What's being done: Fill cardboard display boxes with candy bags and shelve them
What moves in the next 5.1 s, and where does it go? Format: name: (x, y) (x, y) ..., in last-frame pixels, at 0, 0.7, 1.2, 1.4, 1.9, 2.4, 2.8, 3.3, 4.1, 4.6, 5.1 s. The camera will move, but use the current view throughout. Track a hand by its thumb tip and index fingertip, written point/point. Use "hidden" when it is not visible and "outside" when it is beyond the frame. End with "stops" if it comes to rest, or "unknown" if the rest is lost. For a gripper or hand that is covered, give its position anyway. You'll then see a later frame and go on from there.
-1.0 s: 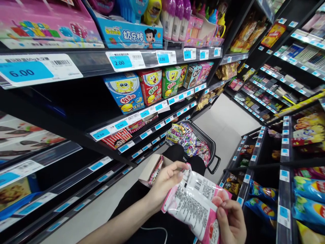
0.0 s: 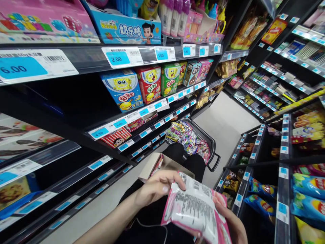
pink peach QQ candy bag: (196, 210) (204, 187) (200, 195) (199, 197) (208, 206) (203, 199) (195, 196) (216, 183) hidden hidden hidden
pink peach QQ candy bag: (157, 165) (157, 165) (157, 165) (157, 165) (157, 165) (157, 165) (157, 165) (157, 165) (154, 161) (178, 160) (197, 170)
left hand: (175, 191)/(185, 189) (186, 176)/(174, 192) (187, 182)/(184, 173) (188, 183)/(187, 170) (177, 183)/(183, 184) (184, 180)/(181, 177) (177, 172)/(176, 184) (174, 176)/(176, 179) (162, 168)/(164, 157) (168, 177)/(176, 166) (189, 185)/(189, 166)
right hand: (223, 232)/(217, 205) (220, 198)/(216, 205) (219, 204)/(219, 196) (215, 199)/(223, 190) (225, 222)/(220, 214) (221, 218)/(237, 205) (205, 209)/(204, 204) (224, 187)/(221, 188) (183, 165)/(183, 164) (178, 173)/(175, 172) (207, 175)/(202, 177)

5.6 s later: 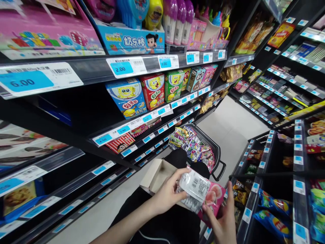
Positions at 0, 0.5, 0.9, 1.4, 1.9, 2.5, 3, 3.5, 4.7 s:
pink peach QQ candy bag: (200, 192) (206, 206) hidden (215, 221) (210, 226) (207, 233) hidden (209, 221) hidden
left hand: (187, 196)/(190, 172) (195, 203)/(194, 193) (196, 185)/(188, 193) (188, 197)/(192, 183) (185, 194)/(186, 182) (191, 205)/(193, 211) (183, 197)/(189, 203) (189, 191)/(186, 181) (177, 173)/(180, 183)

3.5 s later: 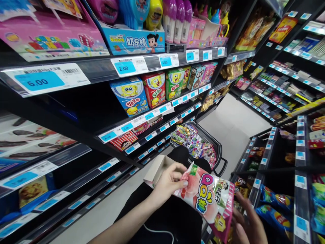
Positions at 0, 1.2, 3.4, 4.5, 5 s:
pink peach QQ candy bag: (206, 195) (178, 199) (211, 200) hidden hidden
pink and white cardboard display box: (165, 173) (165, 173) (165, 173) (186, 171) (183, 144)
left hand: (191, 183)/(187, 174) (179, 165)/(182, 174) (194, 189)/(190, 194) (163, 161)/(168, 151) (164, 136)/(174, 137)
right hand: (238, 221)/(240, 198) (180, 228)/(174, 220) (232, 206)/(229, 199) unknown

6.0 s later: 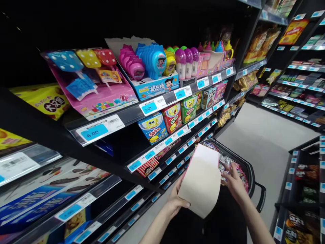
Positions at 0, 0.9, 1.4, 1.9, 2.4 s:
pink and white cardboard display box: (202, 180) (178, 141) (181, 146) (185, 152) (193, 163)
right hand: (223, 172)/(226, 159) (185, 145)/(184, 137) (189, 147)/(187, 142) (197, 154)/(198, 157) (198, 169)/(198, 169)

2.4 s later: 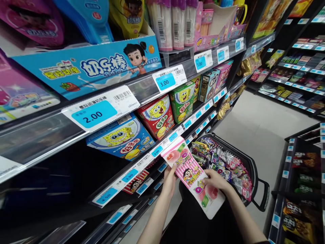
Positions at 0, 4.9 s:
pink and white cardboard display box: (193, 176) (212, 210)
left hand: (176, 162)/(177, 159) (194, 243)/outside
right hand: (199, 180)/(198, 177) (242, 210)/(229, 194)

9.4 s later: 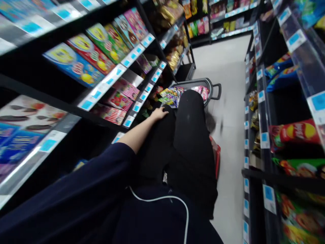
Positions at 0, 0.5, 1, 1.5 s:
yellow cardboard candy display box: hidden hidden (260, 239) (248, 195)
left hand: (167, 112)/(164, 109) (168, 112)/(164, 108) (169, 110)/(163, 106) (176, 114)/(177, 112)

